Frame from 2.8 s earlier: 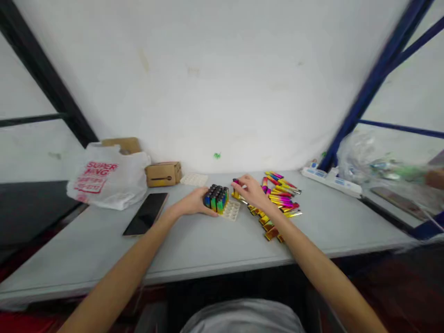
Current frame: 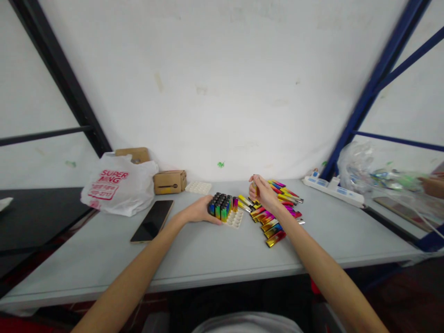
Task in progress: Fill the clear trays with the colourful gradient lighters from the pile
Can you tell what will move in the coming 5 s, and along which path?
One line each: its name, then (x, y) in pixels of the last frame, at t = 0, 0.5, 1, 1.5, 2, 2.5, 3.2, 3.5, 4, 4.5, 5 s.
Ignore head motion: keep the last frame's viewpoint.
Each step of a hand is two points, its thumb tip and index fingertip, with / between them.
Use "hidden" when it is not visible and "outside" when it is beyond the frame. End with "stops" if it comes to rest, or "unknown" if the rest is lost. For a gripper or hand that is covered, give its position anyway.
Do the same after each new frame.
silver-gold gradient lighter: (253, 189) (248, 196) (247, 194) (237, 206) (235, 205) (236, 203) (236, 203) (236, 203) (236, 203) (236, 203) hidden
silver-gold gradient lighter: (246, 201) (246, 201) (246, 201) (245, 200) (245, 200) (245, 200) (252, 184) (251, 194) (256, 193) (253, 192) (239, 207)
right hand: (254, 176)/(252, 182) (244, 191)/(251, 200) (244, 187)/(244, 195) (236, 202)/(243, 208) (232, 206)/(242, 209) (243, 201)/(246, 204) (250, 186)/(250, 183) (250, 186)/(248, 194) (255, 184)/(258, 197) (254, 182)/(245, 188) (238, 201)/(245, 205)

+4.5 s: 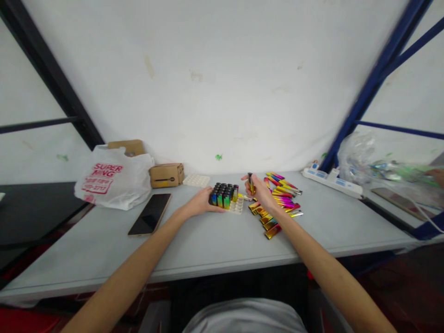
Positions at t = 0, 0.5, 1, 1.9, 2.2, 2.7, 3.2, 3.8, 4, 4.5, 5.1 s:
silver-gold gradient lighter: (252, 184) (237, 199) (236, 197) (234, 198) (234, 198) (234, 198) (234, 198) (234, 198) (234, 198) hidden hidden
silver-gold gradient lighter: (244, 197) hidden hidden (245, 197) (245, 195) (248, 179) (252, 183) (251, 188) (251, 184) (238, 200) (233, 200)
right hand: (252, 174)/(243, 181) (236, 193)/(244, 198) (234, 196)/(240, 198) (241, 197)/(242, 197) (245, 199)/(245, 197) (250, 178)/(250, 182) (249, 177)/(246, 183) (246, 185)/(253, 194) (244, 182)/(248, 190) (237, 195)/(244, 203) (231, 199)/(238, 202)

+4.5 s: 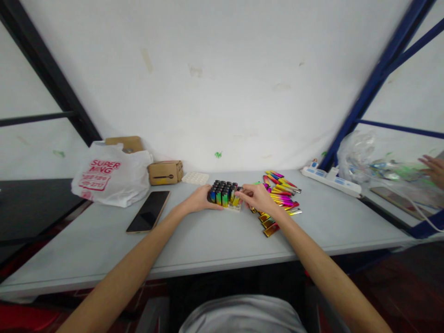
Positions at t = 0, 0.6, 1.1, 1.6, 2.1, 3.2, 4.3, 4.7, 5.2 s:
magenta-gold gradient lighter: hidden hidden hidden hidden (271, 178) (266, 175) (255, 177) (255, 181) (256, 181)
right hand: (236, 193)/(243, 201) (230, 197)/(237, 200) (232, 198)/(238, 198) (265, 175)/(266, 176) (271, 178)/(269, 178) (263, 163)/(262, 163) (252, 171)/(246, 176) (255, 169)/(256, 185) (255, 172)/(256, 185)

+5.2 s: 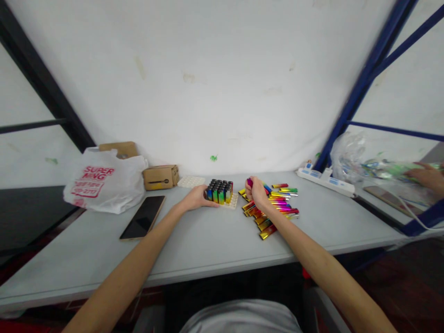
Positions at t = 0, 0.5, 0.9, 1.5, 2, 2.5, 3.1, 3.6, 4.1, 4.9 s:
magenta-gold gradient lighter: (250, 184) (243, 183) (234, 190) (228, 197) (224, 200) stops
blue-gold gradient lighter: hidden hidden (264, 188) (264, 188) (265, 188) (266, 188) (255, 176) (251, 181) (247, 188) (237, 191)
right hand: (250, 175)/(251, 188) (244, 175)/(238, 184) (235, 186)/(237, 191) (228, 199)/(232, 200) (251, 181)/(251, 182) (265, 188)/(267, 192) (251, 175)/(253, 179) (246, 175)/(248, 185) (241, 184)/(248, 193) (236, 188)/(239, 192)

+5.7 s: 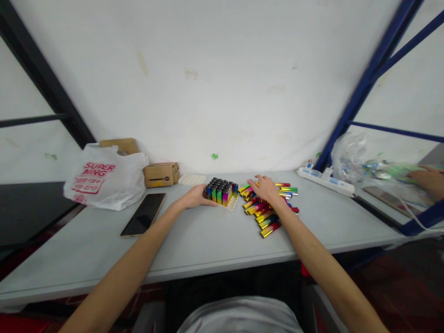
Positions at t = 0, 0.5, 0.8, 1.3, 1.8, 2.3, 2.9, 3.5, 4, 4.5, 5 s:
red-gold gradient lighter: (255, 185) (256, 178) (257, 173) (249, 181) (249, 186) (245, 183) (236, 194) stops

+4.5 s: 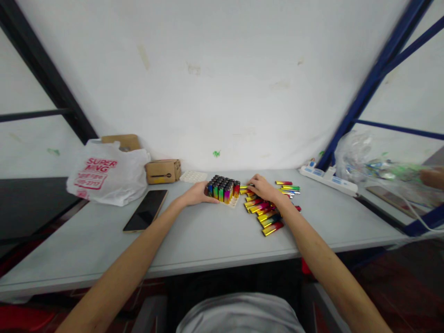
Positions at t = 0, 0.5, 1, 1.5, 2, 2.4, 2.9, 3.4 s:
green-gold gradient lighter: (248, 186) (249, 178) (252, 181) (256, 181) (253, 181) (245, 189) (236, 193) (235, 193)
right hand: (248, 186)/(246, 186) (251, 175)/(251, 178) (249, 174)/(247, 181) (248, 177)/(255, 187) (245, 178)/(249, 185) (240, 185)/(247, 192) (233, 191)/(241, 194) (263, 175)/(263, 177)

